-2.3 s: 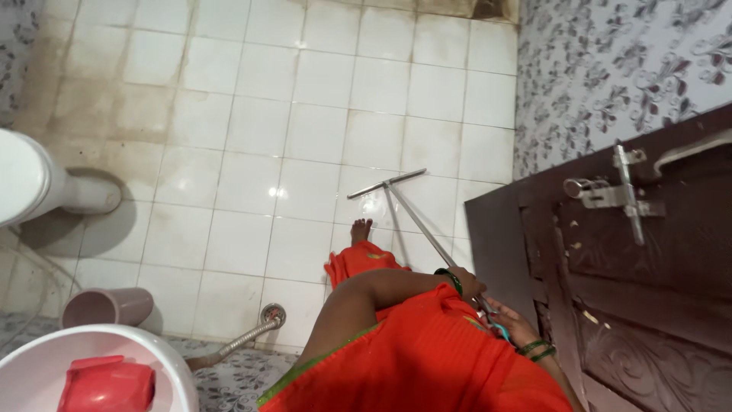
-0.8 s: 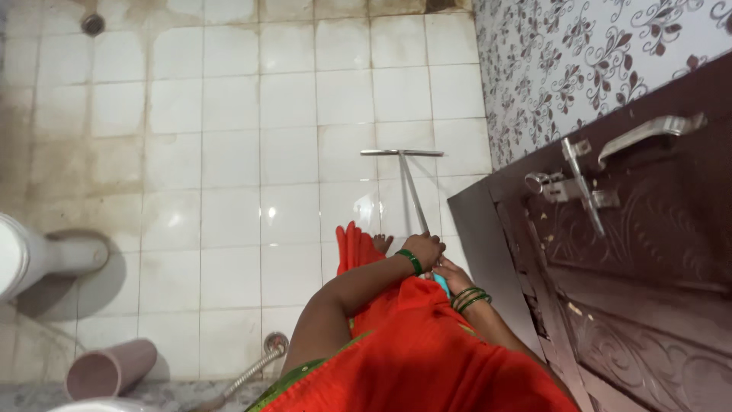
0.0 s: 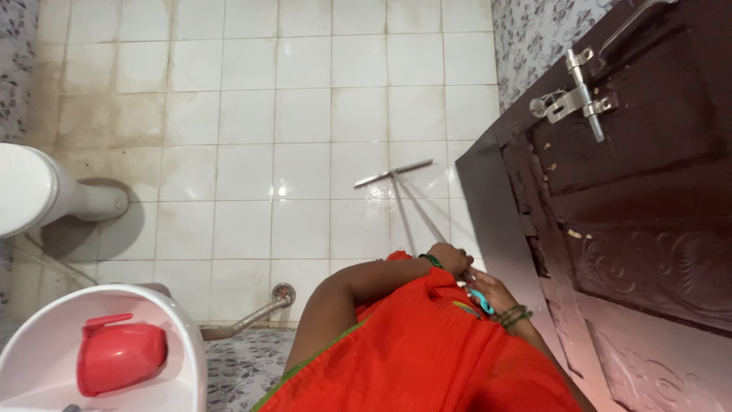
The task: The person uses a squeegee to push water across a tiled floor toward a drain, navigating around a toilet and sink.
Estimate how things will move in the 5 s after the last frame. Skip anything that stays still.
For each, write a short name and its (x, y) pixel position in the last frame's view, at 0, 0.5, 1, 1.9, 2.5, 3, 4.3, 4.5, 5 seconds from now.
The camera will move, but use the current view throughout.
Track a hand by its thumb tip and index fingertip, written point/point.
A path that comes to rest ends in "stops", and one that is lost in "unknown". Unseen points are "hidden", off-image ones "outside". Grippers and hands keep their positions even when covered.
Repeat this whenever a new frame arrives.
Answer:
long-handled metal floor squeegee: (419, 207) (425, 172) (425, 242) (356, 274) (312, 261) (398, 314) (276, 317) (330, 309) (441, 323)
left hand: (463, 278)/(465, 264) (443, 245)/(450, 226) (472, 342)/(475, 320) (417, 341)/(418, 324) (378, 313)/(374, 299) (490, 392)/(490, 367) (365, 336)/(354, 324) (419, 349)/(411, 330) (517, 403)/(518, 386)
right hand: (471, 279)/(464, 267) (448, 238)/(444, 228) (481, 336)/(476, 320) (424, 347)/(417, 329) (379, 318)/(374, 301) (506, 390)/(496, 369) (372, 346)/(361, 329) (428, 356)/(417, 338) (529, 411)/(515, 387)

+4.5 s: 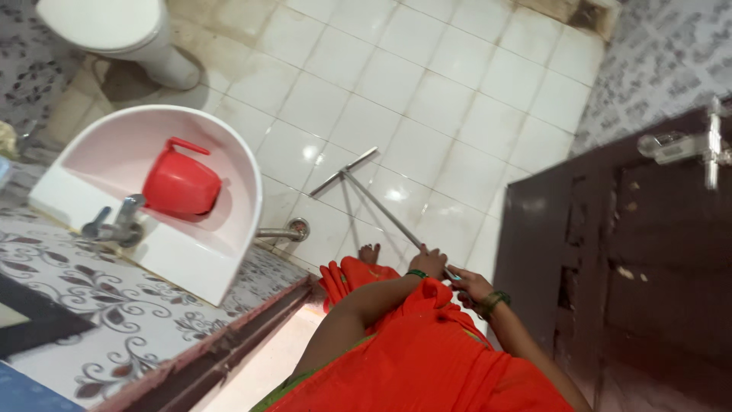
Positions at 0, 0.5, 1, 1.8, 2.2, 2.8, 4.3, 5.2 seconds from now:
long-handled metal floor squeegee: (380, 207) (475, 262) (488, 240) (485, 294) (479, 266) (498, 219) (519, 83) outside
left hand: (445, 275)/(444, 258) (515, 356)/(519, 345) (494, 320)/(501, 303) outside/(509, 396) (490, 377)/(493, 359) (506, 300)/(512, 283) (514, 157)/(521, 148) (546, 55)/(551, 45)
right hand: (455, 281)/(447, 266) (526, 364)/(518, 343) (504, 318)/(500, 305) outside/(519, 406) (498, 379)/(494, 359) (520, 295)/(510, 285) (521, 152)/(516, 146) (551, 45)/(543, 44)

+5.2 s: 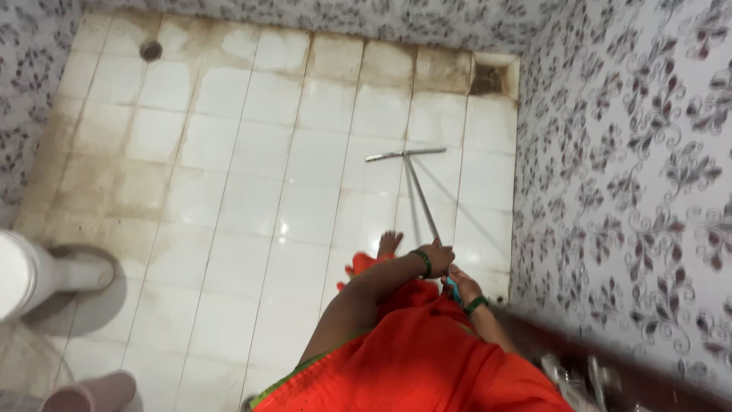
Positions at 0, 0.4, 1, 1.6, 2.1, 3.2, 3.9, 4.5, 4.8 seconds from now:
long-handled metal floor squeegee: (421, 196) (406, 98) (434, 173) (449, 247) (471, 169) (427, 308) (339, 172) (348, 250) (350, 294)
left hand: (445, 280)/(450, 257) (421, 155)/(427, 144) (445, 256)/(460, 235) (464, 335)/(477, 325) (462, 241)/(474, 230) outside/(452, 407) (362, 231)/(367, 221) (393, 342)/(401, 322) (404, 387)/(411, 373)
right hand: (448, 267)/(440, 263) (424, 143)/(419, 148) (455, 242)/(451, 231) (465, 326)/(463, 309) (473, 231)/(474, 222) outside/(453, 400) (359, 226)/(357, 217) (396, 337)/(396, 316) (409, 381)/(408, 358)

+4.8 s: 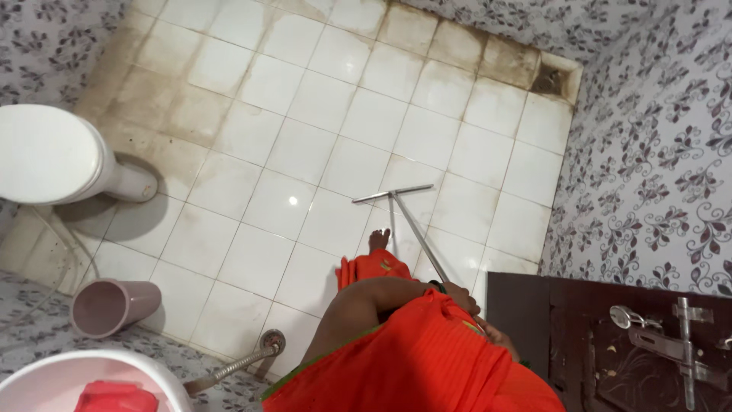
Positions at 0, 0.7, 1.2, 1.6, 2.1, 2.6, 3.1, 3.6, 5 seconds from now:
long-handled metal floor squeegee: (417, 233) (355, 138) (344, 130) (373, 204) (374, 230) (270, 190) (327, 230) (396, 274) (399, 311)
left hand: (460, 325)/(466, 316) (392, 201)/(393, 192) (383, 190)/(384, 180) (436, 275)/(439, 264) (441, 295)/(443, 284) (334, 227)/(328, 220) (405, 278)/(401, 265) (475, 341)/(473, 323) (483, 357)/(473, 344)
right hand: (466, 319)/(465, 301) (392, 203)/(391, 192) (383, 193)/(383, 184) (441, 273)/(435, 256) (446, 293)/(436, 275) (335, 232)/(330, 220) (408, 284)/(403, 268) (482, 341)/(475, 328) (493, 361)/(485, 346)

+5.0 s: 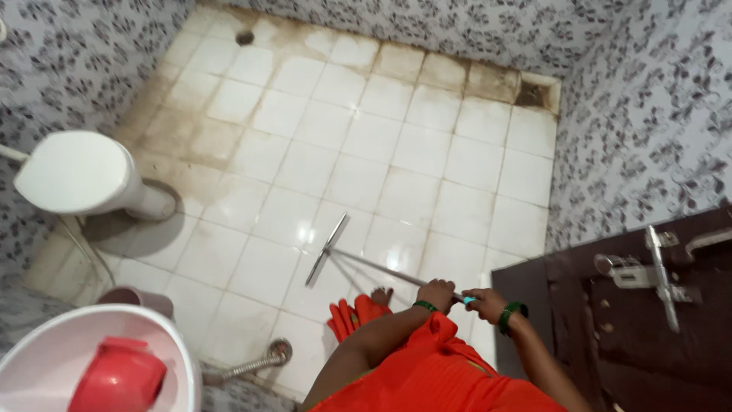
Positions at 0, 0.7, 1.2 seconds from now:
long-handled metal floor squeegee: (377, 267) (421, 249) (419, 206)
left hand: (458, 300)/(449, 291) (465, 312)/(469, 301) (437, 270)/(441, 258)
right hand: (468, 302)/(461, 292) (476, 314)/(470, 303) (438, 270)/(440, 260)

